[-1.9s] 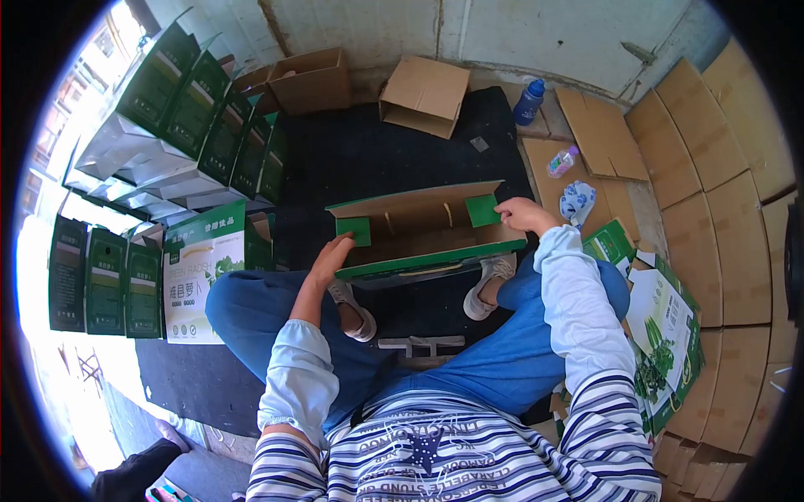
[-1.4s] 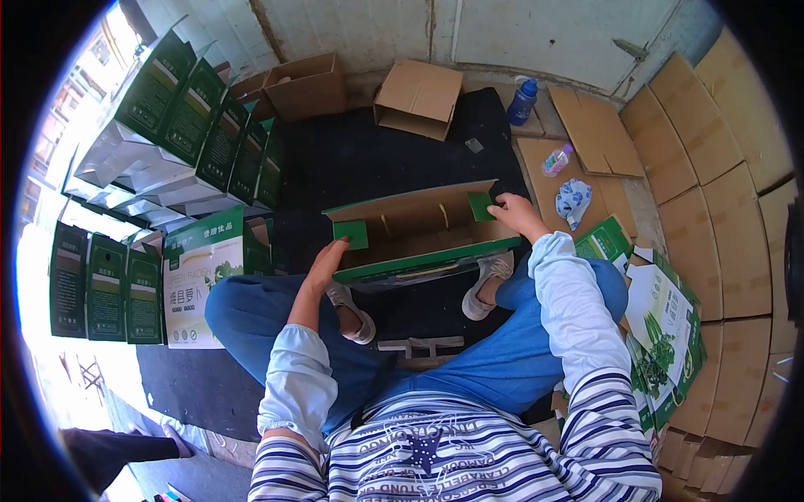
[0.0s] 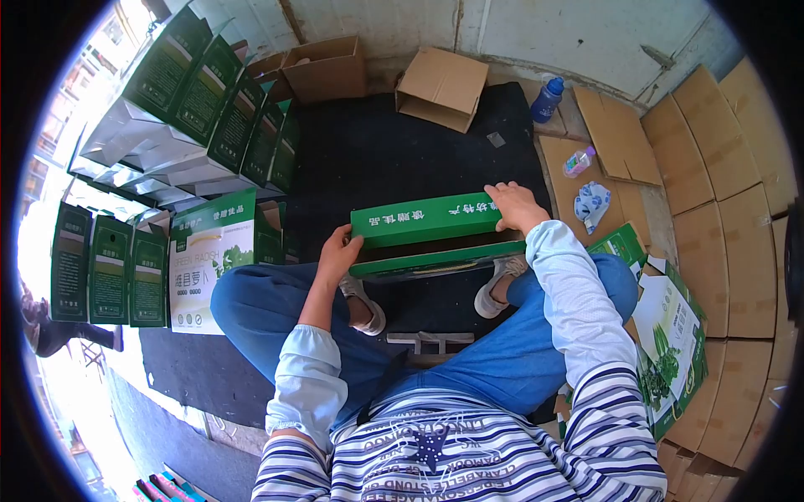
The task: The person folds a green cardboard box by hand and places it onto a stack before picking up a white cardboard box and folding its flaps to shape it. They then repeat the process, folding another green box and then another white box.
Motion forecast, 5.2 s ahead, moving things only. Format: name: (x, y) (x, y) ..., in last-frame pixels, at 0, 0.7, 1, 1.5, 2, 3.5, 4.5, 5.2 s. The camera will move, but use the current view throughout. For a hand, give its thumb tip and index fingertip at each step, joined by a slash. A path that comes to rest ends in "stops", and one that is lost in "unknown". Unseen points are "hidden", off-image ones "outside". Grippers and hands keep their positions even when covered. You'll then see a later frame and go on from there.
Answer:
green and white radish gift box: (433, 232) (433, 236) (433, 235) (443, 235) (442, 237) (227, 84) (191, 263) (187, 265)
left hand: (356, 237)/(350, 225) (376, 254)/(354, 226) (373, 252)/(354, 231) stops
right hand: (501, 229)/(491, 195) (498, 228)/(487, 192) (498, 229)/(487, 192) (518, 209)/(525, 221) (501, 232)/(519, 209) (359, 33)/(370, 36) (291, 350)/(276, 334) (632, 322)/(629, 307)

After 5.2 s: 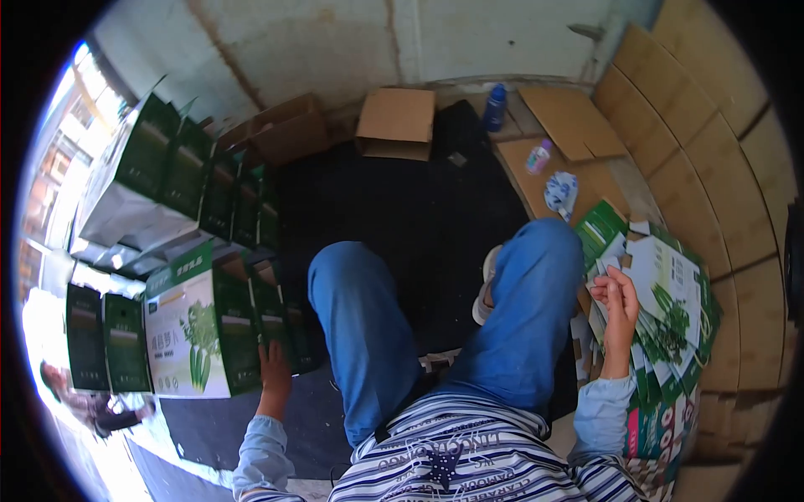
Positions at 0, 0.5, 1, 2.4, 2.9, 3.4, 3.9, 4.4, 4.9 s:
green and white radish gift box: (667, 299) (667, 299) (669, 290) (350, 255) (335, 262) (364, 244) (393, 240) (380, 249) (377, 244)
left hand: (285, 366)/(281, 353) (285, 315)/(274, 299) (330, 280)/(303, 249) (355, 266)/(361, 244) (345, 263)/(351, 251) (342, 271)/(339, 226) (382, 274)/(366, 235) (393, 272)/(387, 222) (405, 275)/(409, 229)
right hand: (612, 283)/(606, 271) (626, 324)/(623, 320) (654, 298)/(648, 296) (456, 357)/(447, 377) (363, 273)/(377, 218) (427, 205)/(425, 191) (437, 179)/(432, 144) (406, 149)/(405, 147) (393, 180)/(399, 169)

